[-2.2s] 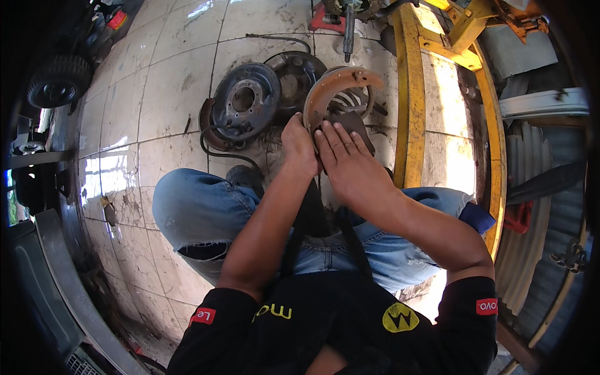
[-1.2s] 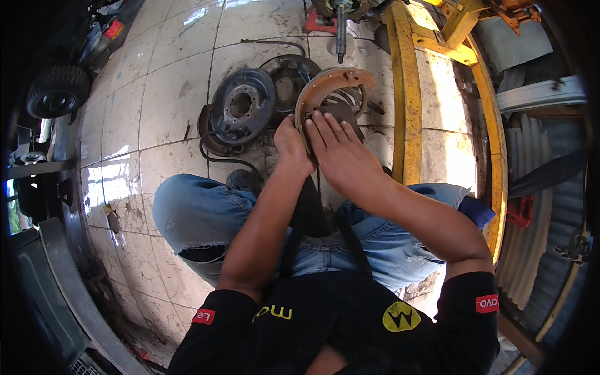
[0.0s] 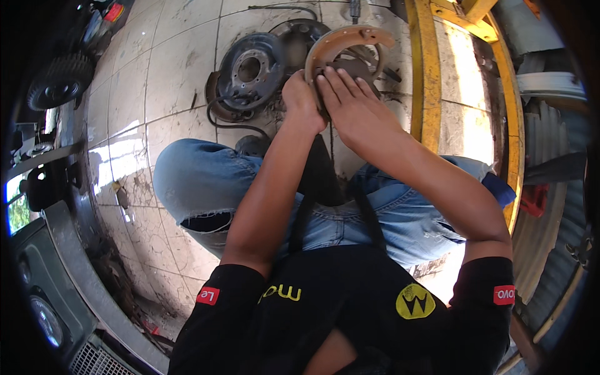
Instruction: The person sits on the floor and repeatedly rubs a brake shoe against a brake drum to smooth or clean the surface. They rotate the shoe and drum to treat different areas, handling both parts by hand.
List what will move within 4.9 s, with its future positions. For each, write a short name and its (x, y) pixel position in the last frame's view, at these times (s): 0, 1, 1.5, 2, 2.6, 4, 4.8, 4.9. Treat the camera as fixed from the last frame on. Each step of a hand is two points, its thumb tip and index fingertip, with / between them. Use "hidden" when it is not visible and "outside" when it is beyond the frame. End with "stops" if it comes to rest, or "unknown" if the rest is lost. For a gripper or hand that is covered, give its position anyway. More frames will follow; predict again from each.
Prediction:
rusty curved brake shoe: (329, 45) (322, 34) (325, 40) (331, 50) (325, 49) (325, 46) stops
dark sandpaper piece: (352, 71) (325, 64) (344, 63) (345, 64) (352, 50) (358, 48) (330, 67) (330, 69)
left hand: (303, 71)/(325, 63) (302, 52)/(320, 53) (304, 56)/(325, 56) (304, 67)/(325, 64) stops
right hand: (338, 109)/(325, 75) (347, 86)/(325, 50) (333, 102)/(319, 68) (338, 110)/(322, 75) (341, 88)/(328, 56) (348, 85)/(335, 55) (343, 77)/(326, 48) (343, 80)/(326, 51)

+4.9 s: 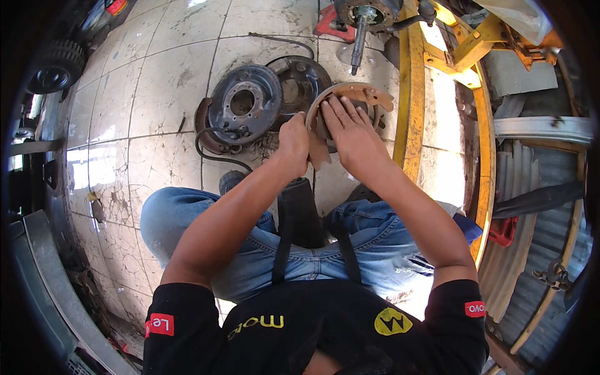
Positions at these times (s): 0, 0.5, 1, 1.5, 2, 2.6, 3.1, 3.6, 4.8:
dark sandpaper piece: (328, 122) (350, 119) (363, 107) (352, 119) (365, 108) (362, 109) (356, 115) (363, 109) (339, 126)
right hand: (338, 134)/(327, 104) (333, 145)/(326, 113) (341, 136)/(334, 105) (339, 144)/(330, 113) (346, 136)/(336, 105) (341, 137)/(334, 107) (343, 143)/(331, 112) (344, 137)/(337, 107) (351, 134)/(342, 105)

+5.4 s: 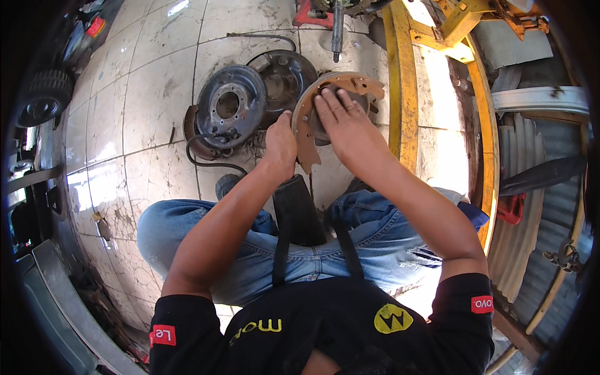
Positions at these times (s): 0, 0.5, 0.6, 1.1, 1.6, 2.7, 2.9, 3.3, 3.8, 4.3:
dark sandpaper piece: (322, 122) (339, 113) (348, 99) (343, 104) (343, 103) (347, 97) (340, 121) (341, 125) (347, 98) (343, 110)
right hand: (333, 131)/(321, 100) (326, 140)/(311, 112) (331, 129)/(317, 101) (330, 134)/(315, 107) (333, 136)/(315, 109) (333, 136)/(315, 108) (329, 153)/(310, 124) (327, 157)/(307, 127) (331, 135)/(313, 103) (326, 151)/(310, 117)

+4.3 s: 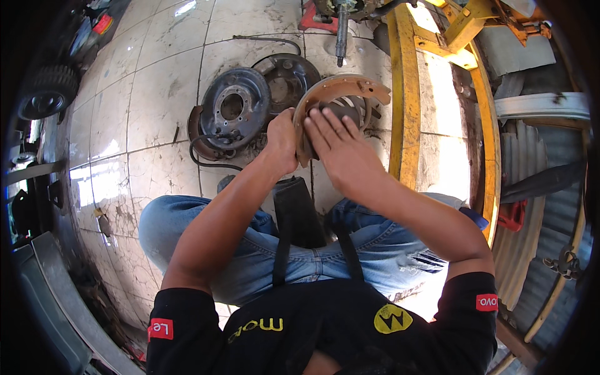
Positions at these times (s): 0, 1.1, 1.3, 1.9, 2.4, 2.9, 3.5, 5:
dark sandpaper piece: (345, 114) (329, 119) (341, 106) (346, 104) (336, 108) (336, 107) (336, 98) (326, 103)
left hand: (294, 110)/(313, 108) (292, 107)/(313, 105) (294, 108)/(314, 106) (284, 106)/(305, 105) (285, 112)/(300, 114) stops
right hand: (328, 154)/(313, 121) (323, 148)/(306, 122) (326, 141)/(309, 114) (325, 135)/(310, 106) (327, 134)/(309, 108) (326, 134)/(307, 111) (334, 126)/(316, 103) (334, 130)/(314, 107)

